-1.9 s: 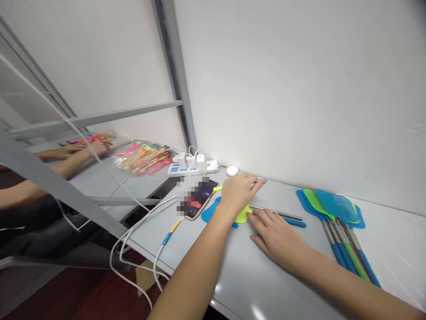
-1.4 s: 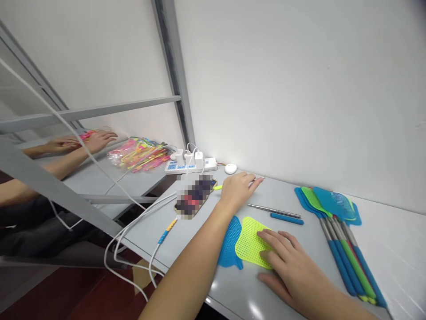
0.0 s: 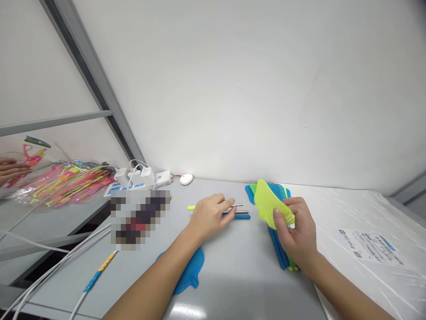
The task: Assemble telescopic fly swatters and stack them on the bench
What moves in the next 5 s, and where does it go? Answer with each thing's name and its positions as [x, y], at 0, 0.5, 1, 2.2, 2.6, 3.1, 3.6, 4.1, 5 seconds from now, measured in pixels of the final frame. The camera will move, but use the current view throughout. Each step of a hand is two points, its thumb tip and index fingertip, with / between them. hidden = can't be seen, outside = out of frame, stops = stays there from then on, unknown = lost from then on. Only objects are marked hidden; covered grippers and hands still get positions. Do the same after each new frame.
neon yellow swatter head: [272, 204] [271, 193] [267, 196] [265, 204] [274, 213] [277, 216] [286, 197] [282, 198] [280, 199]
telescopic rod with yellow grip: [215, 206] [218, 210] [217, 209] [213, 210] [216, 215] [219, 217] [229, 190] [229, 185] [229, 186]
blue swatter head: [187, 270] [187, 270] [187, 270] [187, 270] [187, 270] [187, 270] [187, 270] [171, 252] [186, 211]
left hand: [233, 208]/[234, 204] [235, 210]/[235, 207] [234, 208]/[234, 204] [233, 213]/[234, 208] [239, 217]/[234, 218] [243, 219]/[234, 223] [228, 207]/[232, 202] [197, 279]/[205, 257] [197, 216]/[201, 214]
right hand: [276, 213]/[282, 219] [278, 200]/[274, 208] [274, 202]/[270, 210] [264, 214]/[267, 224] [266, 212]/[261, 216] [266, 215]/[264, 223] [275, 206]/[277, 212] [274, 208]/[279, 218] [271, 207]/[277, 221]

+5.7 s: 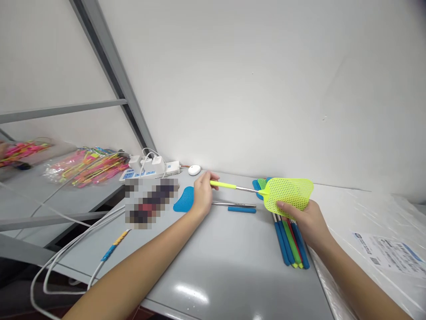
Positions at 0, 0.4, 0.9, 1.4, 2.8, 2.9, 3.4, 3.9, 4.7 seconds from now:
neon yellow swatter head: [288, 196] [297, 195] [287, 197] [279, 199] [325, 206] [331, 213] [329, 213] [335, 225] [363, 205]
telescopic rod with yellow grip: [233, 187] [240, 195] [237, 200] [227, 197] [252, 207] [255, 212] [256, 213] [254, 210] [256, 190]
left hand: [209, 171]/[218, 179] [222, 185]/[216, 202] [243, 203]/[234, 203] [242, 202]/[231, 202] [249, 210]/[236, 212] [253, 215]/[239, 216] [255, 217]/[248, 211] [247, 212]/[251, 213] [227, 188]/[226, 189]
right hand: [279, 201]/[279, 202] [288, 197]/[289, 198] [284, 193]/[283, 197] [278, 197]/[276, 199] [261, 213]/[260, 194] [261, 215]/[256, 202] [267, 214]/[262, 209] [267, 216]/[260, 212] [293, 197]/[289, 197]

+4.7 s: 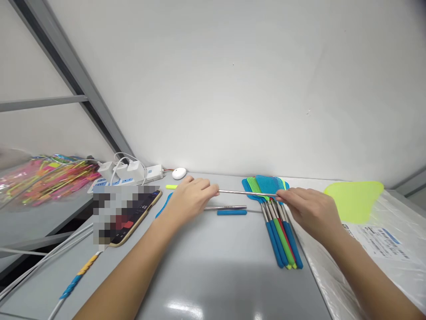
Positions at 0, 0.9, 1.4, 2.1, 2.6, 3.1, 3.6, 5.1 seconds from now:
neon yellow swatter head: [353, 201] [386, 205] [382, 223] [354, 228] [370, 197] [410, 248] [425, 220] outside
telescopic rod with yellow grip: [245, 193] [253, 198] [248, 212] [230, 206] [257, 199] [285, 223] [276, 203] [277, 217]
left hand: [214, 193]/[213, 194] [222, 196]/[221, 197] [238, 211]/[236, 213] [241, 210]/[234, 212] [224, 200]/[217, 203] [238, 217]/[235, 215] [217, 197]/[205, 200] [226, 203]/[216, 208]
right hand: [283, 196]/[279, 197] [277, 200]/[281, 201] [264, 212]/[267, 216] [254, 215]/[260, 217] [285, 200]/[290, 203] [257, 220]/[265, 226] [279, 205]/[294, 213] [257, 217]/[271, 221]

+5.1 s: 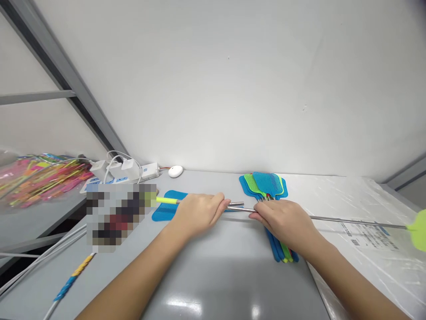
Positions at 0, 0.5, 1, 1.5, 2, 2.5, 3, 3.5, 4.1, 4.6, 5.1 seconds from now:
neon yellow swatter head: [419, 231] [403, 227] [409, 203] [409, 199] [410, 196] [390, 211] [401, 217] [414, 224] outside [418, 228] [396, 216]
telescopic rod with yellow grip: [274, 212] [249, 212] [261, 198] [290, 214] [284, 196] [266, 204] [308, 206] [279, 207] [301, 215] [296, 215] [274, 202]
left hand: [224, 200]/[214, 205] [235, 207]/[221, 213] [212, 191]/[201, 202] [230, 204]/[219, 210] [205, 187]/[199, 197] [196, 189]/[194, 198] [214, 193]/[206, 206] [206, 190]/[201, 200] [222, 199]/[215, 211] [210, 191]/[202, 205] [191, 179]/[183, 194]
right hand: [254, 213]/[268, 217] [254, 215]/[267, 222] [277, 201]/[291, 206] [256, 214]/[270, 219] [274, 198]/[269, 196] [263, 205]/[268, 208] [267, 203]/[271, 209] [261, 206]/[265, 211] [257, 213]/[267, 220] [258, 212]/[261, 214] [269, 204]/[273, 208]

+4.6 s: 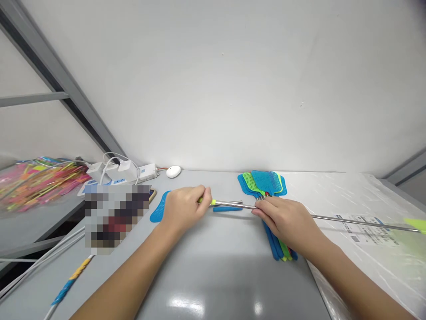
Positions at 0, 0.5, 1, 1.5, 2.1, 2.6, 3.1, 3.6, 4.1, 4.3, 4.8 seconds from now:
neon yellow swatter head: [417, 225] [396, 214] [405, 210] [402, 210] [376, 228] [357, 215] [359, 227] [340, 226] [285, 180] [286, 184] [261, 206]
telescopic rod with yellow grip: [294, 213] [271, 201] [282, 203] [286, 208] [257, 206] [241, 196] [250, 211] [245, 209] [214, 185] [217, 187] [214, 206]
left hand: [208, 191]/[200, 206] [188, 180]/[180, 195] [191, 182]/[184, 198] [210, 192]/[202, 209] [198, 186]/[190, 201] [180, 176]/[172, 192] [209, 193]/[199, 210] [210, 194]/[202, 209] [181, 177]/[174, 193] [185, 179]/[178, 195] [213, 195]/[205, 209]
right hand: [256, 211]/[259, 213] [267, 203]/[272, 207] [267, 204]/[271, 209] [262, 210]/[268, 215] [259, 209]/[259, 209] [269, 203]/[267, 199] [261, 214]/[262, 217] [256, 213]/[259, 213] [284, 192]/[277, 175] [301, 191]/[281, 176] [272, 210]/[254, 200]

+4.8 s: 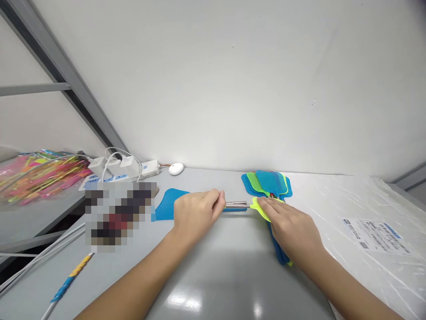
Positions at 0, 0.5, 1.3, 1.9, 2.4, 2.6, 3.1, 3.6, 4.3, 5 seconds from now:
neon yellow swatter head: [266, 207] [272, 200] [264, 158] [269, 168] [275, 171] [272, 175] [271, 179] [269, 182] stops
telescopic rod with yellow grip: [218, 205] [223, 204] [251, 219] [288, 220] [287, 225] [287, 224] [287, 225] [291, 237] stops
bare metal rod: [230, 203] [230, 203] [230, 203] [230, 203] [230, 203] [230, 203] [230, 203] [230, 203] [230, 203] [237, 193]
blue handle grip: [234, 209] [234, 209] [234, 209] [234, 209] [234, 209] [234, 209] [234, 209] [235, 212] [238, 216] [226, 232]
left hand: [218, 194]/[209, 208] [230, 201]/[216, 210] [258, 207]/[256, 220] [291, 204]/[284, 218] [289, 207]/[283, 216] [287, 210]/[282, 214] [286, 211]/[281, 216] [269, 232]/[264, 238] [231, 224]/[231, 219] [228, 233]/[222, 240]
right hand: [278, 212]/[259, 201] [282, 206]/[262, 196] [294, 179]/[293, 164] [284, 184]/[281, 181] [282, 189]/[279, 182] [281, 191]/[276, 185] [283, 191]/[276, 188] [287, 188]/[280, 187] [247, 212]/[240, 206] [237, 193]/[238, 196]

